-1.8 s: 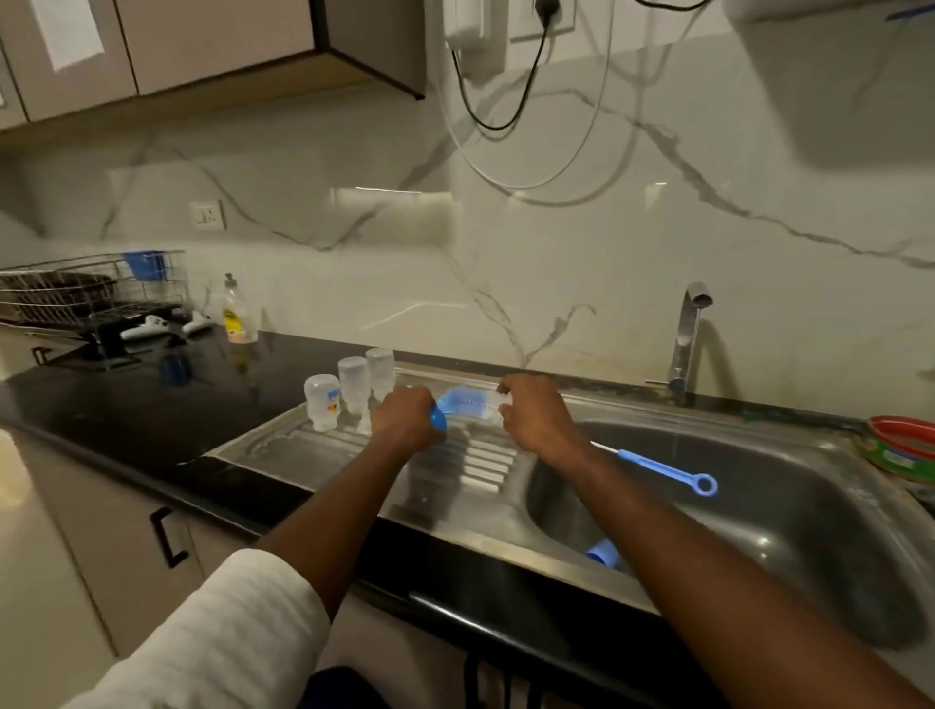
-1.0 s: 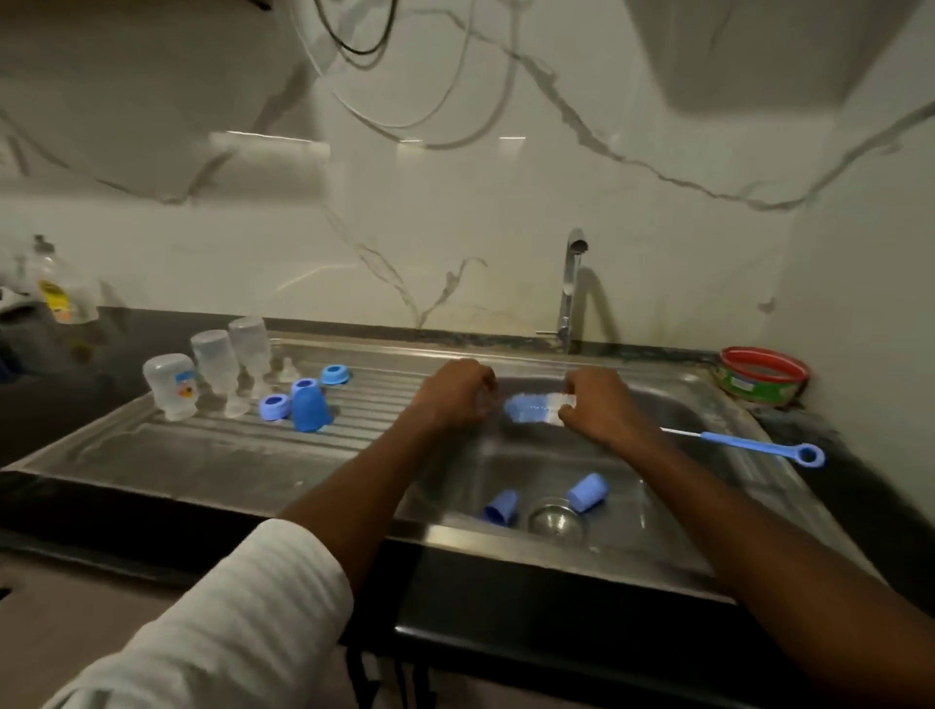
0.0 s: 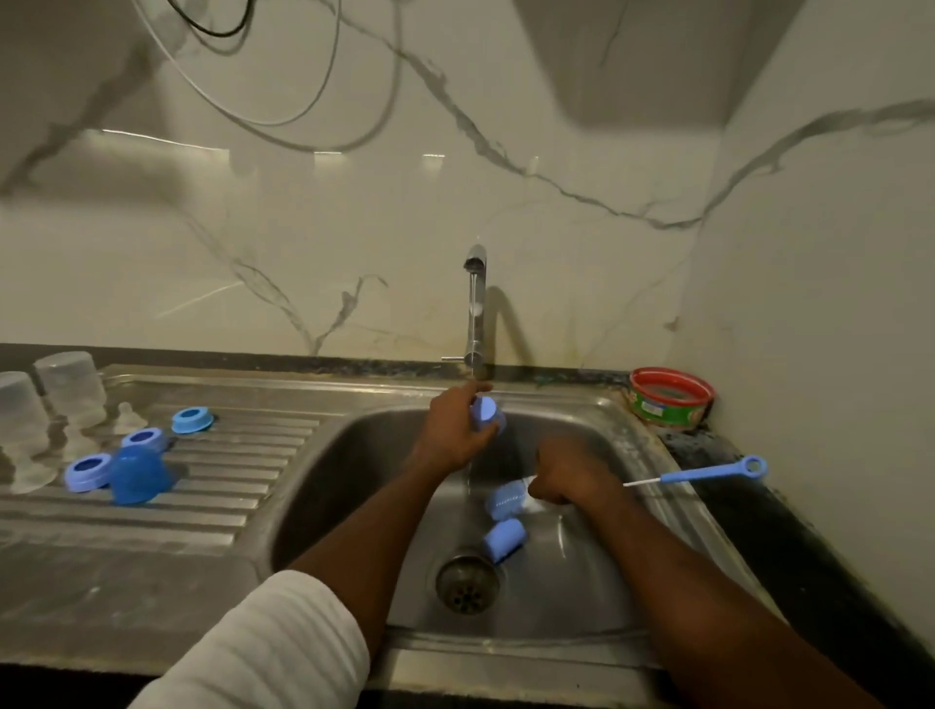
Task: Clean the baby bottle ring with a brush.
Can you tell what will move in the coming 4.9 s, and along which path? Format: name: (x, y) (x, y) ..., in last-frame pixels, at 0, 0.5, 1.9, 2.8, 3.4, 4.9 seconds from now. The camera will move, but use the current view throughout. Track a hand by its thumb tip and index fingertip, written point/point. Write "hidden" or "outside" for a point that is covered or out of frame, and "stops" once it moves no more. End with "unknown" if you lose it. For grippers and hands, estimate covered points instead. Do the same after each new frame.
blue and white bottle brush: (519, 497) (512, 499) (492, 393) (497, 390) (499, 400) (493, 401)
light blue bottle cap: (486, 412) (470, 396) (460, 405) (470, 409) (475, 417) (485, 421)
left hand: (500, 422)/(487, 388) (457, 381)/(461, 400) (471, 403)/(484, 408) (468, 400)/(492, 413) (477, 407)/(480, 414) (488, 419)/(492, 417)
right hand: (533, 478)/(539, 460) (530, 481)/(533, 463) (510, 420)/(516, 390) (517, 412)/(527, 392) (517, 419)/(526, 397) (500, 416)/(516, 404)

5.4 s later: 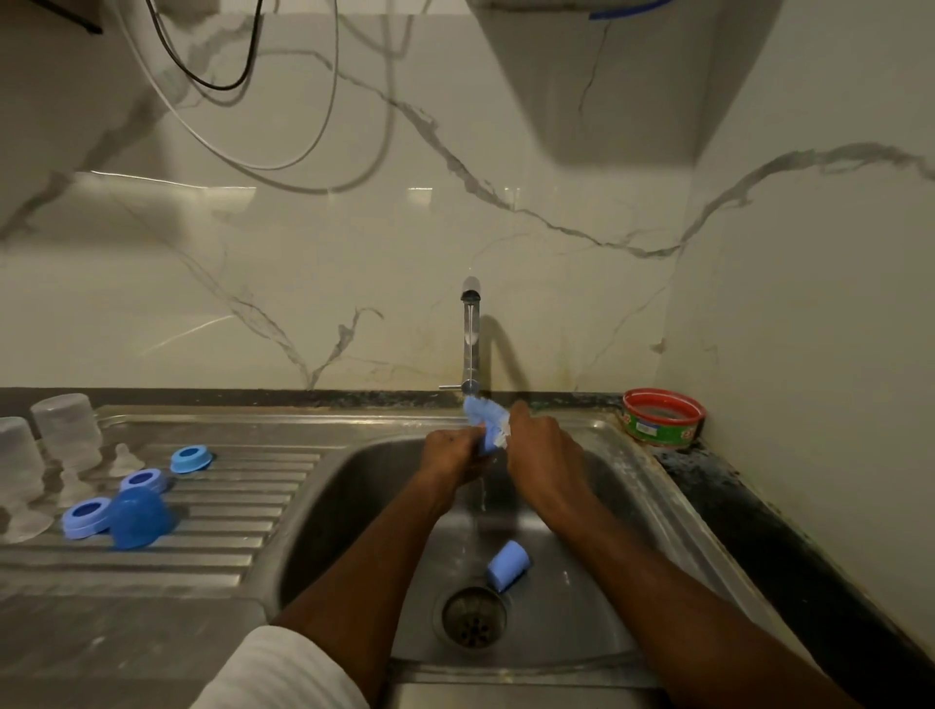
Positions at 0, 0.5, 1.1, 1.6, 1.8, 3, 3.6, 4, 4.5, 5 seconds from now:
blue and white bottle brush: (492, 418) (470, 418) (499, 403) (492, 425) (497, 419) (517, 428) (503, 445) (514, 409) (513, 423) (506, 416)
light blue bottle cap: (488, 437) (481, 412) (480, 427) (474, 436) (475, 429) (503, 398) (499, 403) (482, 423) stops
left hand: (486, 426)/(486, 438) (472, 427)/(490, 433) (473, 435)/(493, 434) (454, 423)/(465, 427) (456, 423)/(473, 427) (486, 403)/(502, 415) (493, 408)/(501, 421) (472, 418)/(479, 432) (469, 417)/(480, 421) (488, 421)/(502, 427)
right hand: (493, 435)/(510, 426) (501, 440)/(502, 424) (509, 430)/(526, 395) (501, 445)/(515, 420) (507, 439)/(520, 421) (516, 429)/(507, 430) (510, 446)/(500, 444) (525, 423)/(526, 424) (519, 428)/(521, 431) (511, 425)/(516, 424)

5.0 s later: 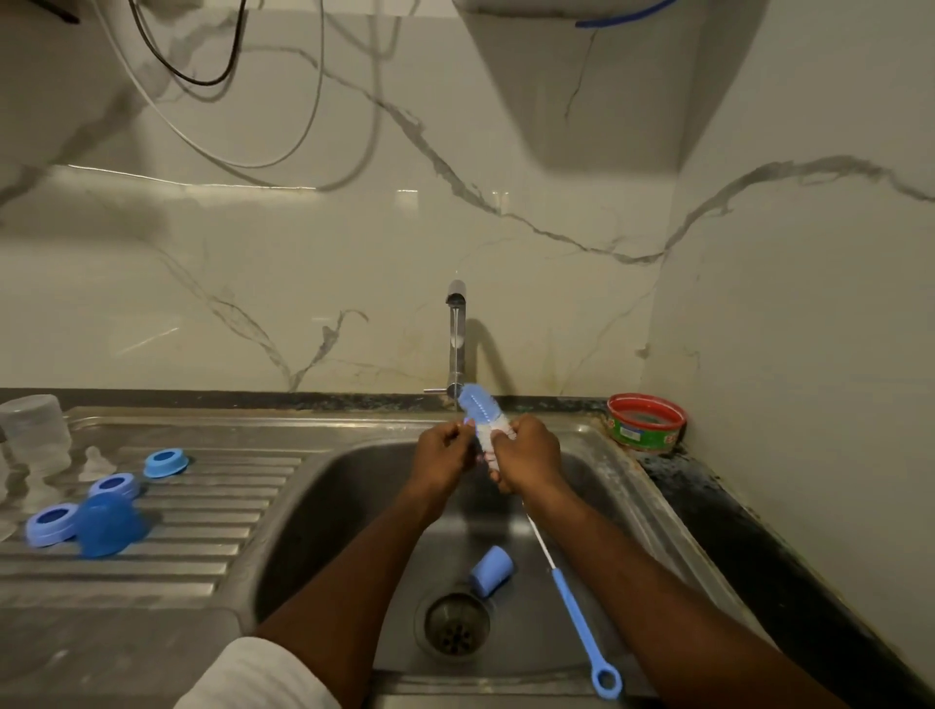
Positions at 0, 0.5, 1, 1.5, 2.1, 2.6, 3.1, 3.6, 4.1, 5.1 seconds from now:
blue and white bottle brush: (489, 421) (513, 412) (541, 440) (518, 457) (502, 466) (487, 451) (494, 459) (498, 460) (476, 460) (481, 456)
light blue bottle cap: (470, 424) (472, 446) (457, 451) (455, 454) (466, 464) (462, 451) (466, 460) (475, 462) (453, 464) (459, 462)
left hand: (472, 425)/(486, 431) (474, 435)/(471, 442) (464, 464)/(456, 426) (461, 463)/(467, 436) (485, 481)/(477, 448) (479, 463)/(469, 438) (482, 474)/(472, 440) (475, 489)/(481, 450) (472, 479)/(461, 453) (481, 477)/(469, 450)
right hand: (494, 429)/(499, 429) (519, 423)/(536, 409) (559, 446)/(562, 439) (538, 454)/(542, 438) (499, 475)/(507, 445) (509, 462)/(505, 438) (513, 461)/(514, 447) (511, 461)/(516, 442) (503, 473)/(501, 454) (496, 465)/(495, 438)

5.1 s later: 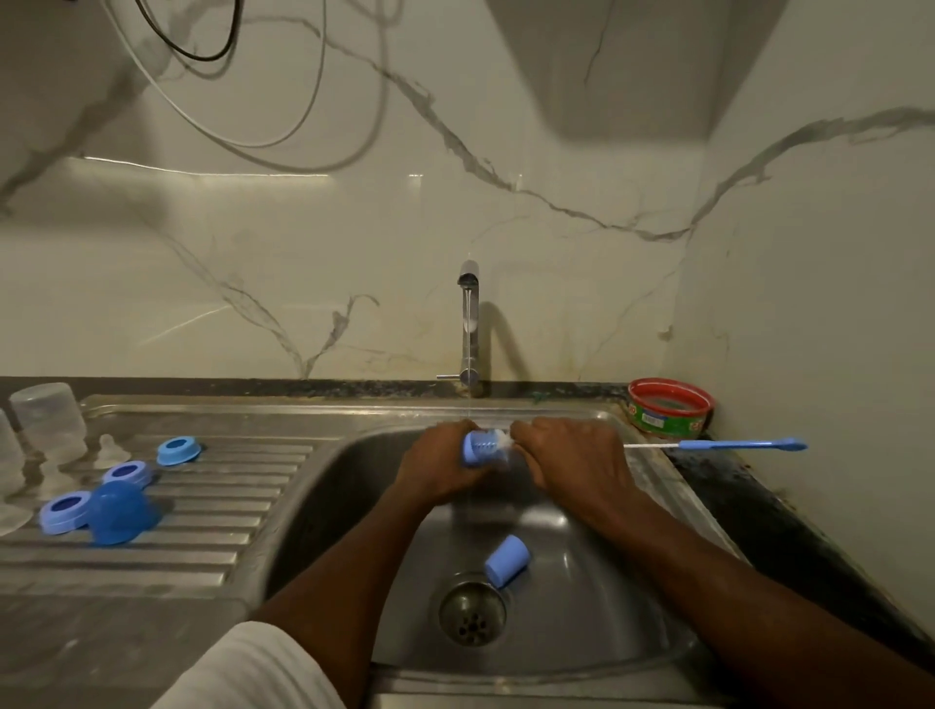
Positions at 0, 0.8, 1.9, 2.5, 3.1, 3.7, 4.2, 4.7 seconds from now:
blue and white bottle brush: (497, 443) (518, 442) (496, 443) (504, 442) (497, 441) (512, 461) (496, 440) (509, 441)
light blue bottle cap: (473, 449) (497, 442) (475, 448) (486, 448) (471, 451) (481, 466) (464, 442) (473, 450)
left hand: (497, 464)/(484, 436) (505, 465)/(499, 427) (495, 472)/(481, 426) (498, 480)/(491, 438) (487, 476)/(479, 436) (488, 490)/(489, 446) (480, 460)/(467, 429) (480, 463)/(478, 432)
right hand: (512, 452)/(511, 425) (532, 446)/(536, 426) (512, 464)/(512, 426) (517, 458)/(517, 421) (526, 463)/(513, 421) (516, 473)/(525, 439) (528, 452)/(514, 423) (533, 453)/(529, 427)

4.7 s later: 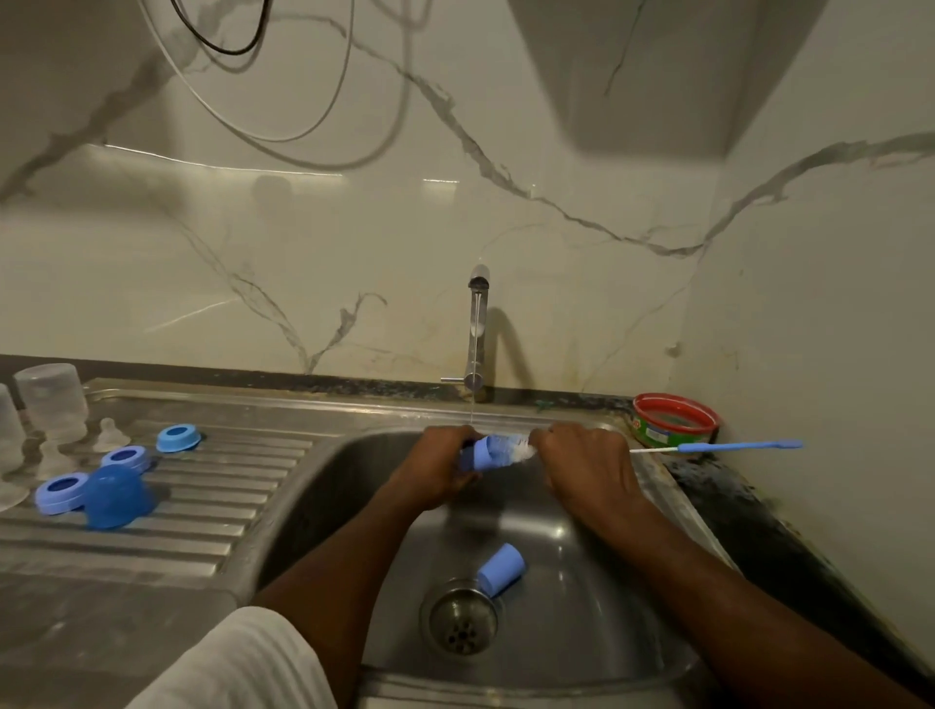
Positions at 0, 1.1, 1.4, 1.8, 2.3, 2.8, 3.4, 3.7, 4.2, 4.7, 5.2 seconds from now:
blue and white bottle brush: (511, 449) (511, 471) (512, 476) (510, 466) (515, 457) (512, 458) (516, 462) (514, 468) (507, 468) (515, 475) (524, 508)
light blue bottle cap: (475, 456) (476, 462) (466, 466) (475, 468) (493, 461) (490, 467) (480, 464) (472, 472) (464, 462) (477, 456) (468, 457)
left hand: (481, 469)/(480, 438) (485, 466)/(480, 436) (475, 472)/(473, 444) (483, 479)/(488, 449) (498, 483)/(503, 447) (492, 490)/(500, 453) (492, 477)/(497, 442) (482, 481)/(486, 444) (480, 472)/(481, 438) (487, 467)/(486, 439) (472, 463)/(472, 429)
right hand: (535, 462)/(532, 436) (521, 467)/(533, 448) (523, 468)/(535, 458) (528, 466)/(531, 446) (526, 466)/(536, 432) (526, 468)/(529, 431) (531, 455)/(533, 438) (527, 460)/(531, 441) (521, 460)/(527, 447) (530, 466)/(547, 463) (546, 484)/(554, 469)

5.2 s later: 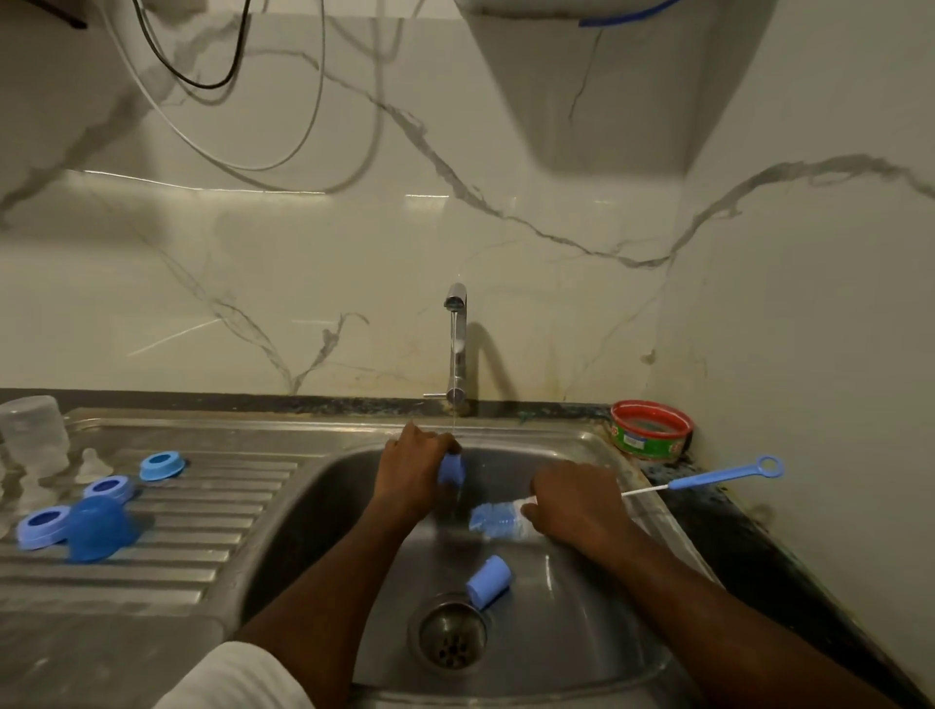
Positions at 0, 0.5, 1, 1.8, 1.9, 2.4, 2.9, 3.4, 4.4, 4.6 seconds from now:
blue and white bottle brush: (507, 519) (508, 531) (513, 539) (510, 538) (509, 534) (510, 534) (510, 535) (509, 537) (496, 509) (485, 492)
light blue bottle cap: (451, 471) (457, 460) (453, 487) (448, 459) (452, 459) (453, 486) (454, 483) (460, 469) (418, 500) (410, 495)
left hand: (456, 477)/(454, 443) (463, 469)/(449, 443) (460, 485)/(447, 464) (453, 462)/(437, 449) (456, 459)/(439, 447) (457, 470)/(446, 455) (458, 482)/(450, 466) (466, 483)/(462, 448) (421, 509)/(408, 481) (415, 501)/(399, 468)
right hand: (527, 494)/(535, 479) (519, 514)/(535, 500) (527, 517)/(543, 506) (524, 516)/(535, 505) (522, 515)/(533, 502) (522, 515)/(536, 504) (523, 515)/(536, 506) (519, 515)/(535, 512) (512, 496)/(530, 485) (503, 484)/(518, 472)

